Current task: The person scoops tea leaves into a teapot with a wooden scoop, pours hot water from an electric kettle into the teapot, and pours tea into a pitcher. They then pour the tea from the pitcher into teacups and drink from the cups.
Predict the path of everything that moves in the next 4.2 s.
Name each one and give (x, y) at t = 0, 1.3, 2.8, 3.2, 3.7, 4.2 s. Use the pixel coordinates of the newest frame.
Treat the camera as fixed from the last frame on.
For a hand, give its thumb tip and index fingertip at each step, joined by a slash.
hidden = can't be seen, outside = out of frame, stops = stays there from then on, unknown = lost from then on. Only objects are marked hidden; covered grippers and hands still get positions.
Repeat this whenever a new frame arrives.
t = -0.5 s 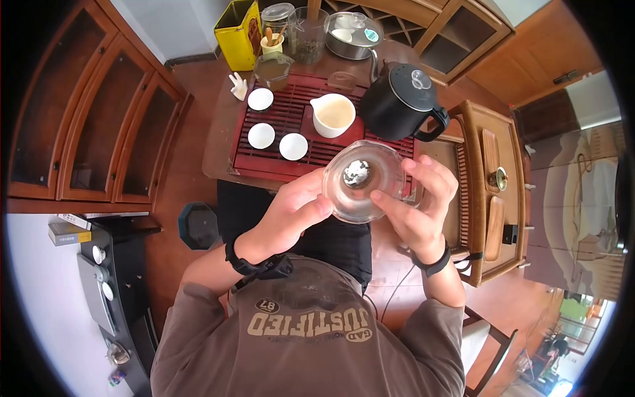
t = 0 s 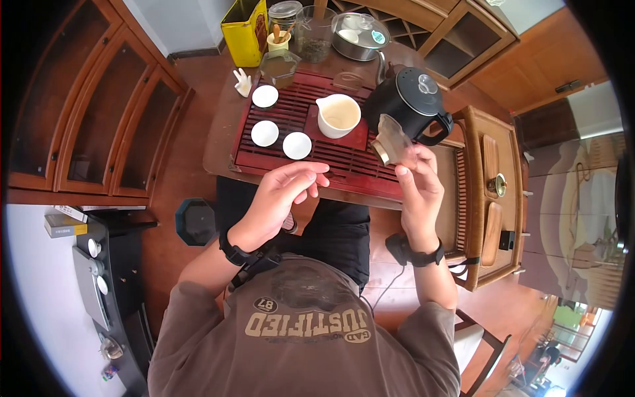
clear glass tea strainer: (391, 141) (336, 142) (297, 146) (297, 147) (339, 112) (334, 109)
left hand: (311, 174)/(327, 169) (274, 166)/(283, 167) (290, 180)/(284, 156) (290, 181)/(283, 156) (289, 182)/(281, 157) (287, 185)/(280, 164)
right hand: (393, 171)/(395, 164) (344, 167)/(346, 157) (319, 154)/(314, 164) (320, 156)/(315, 166) (363, 119)/(356, 132) (337, 126)/(357, 93)

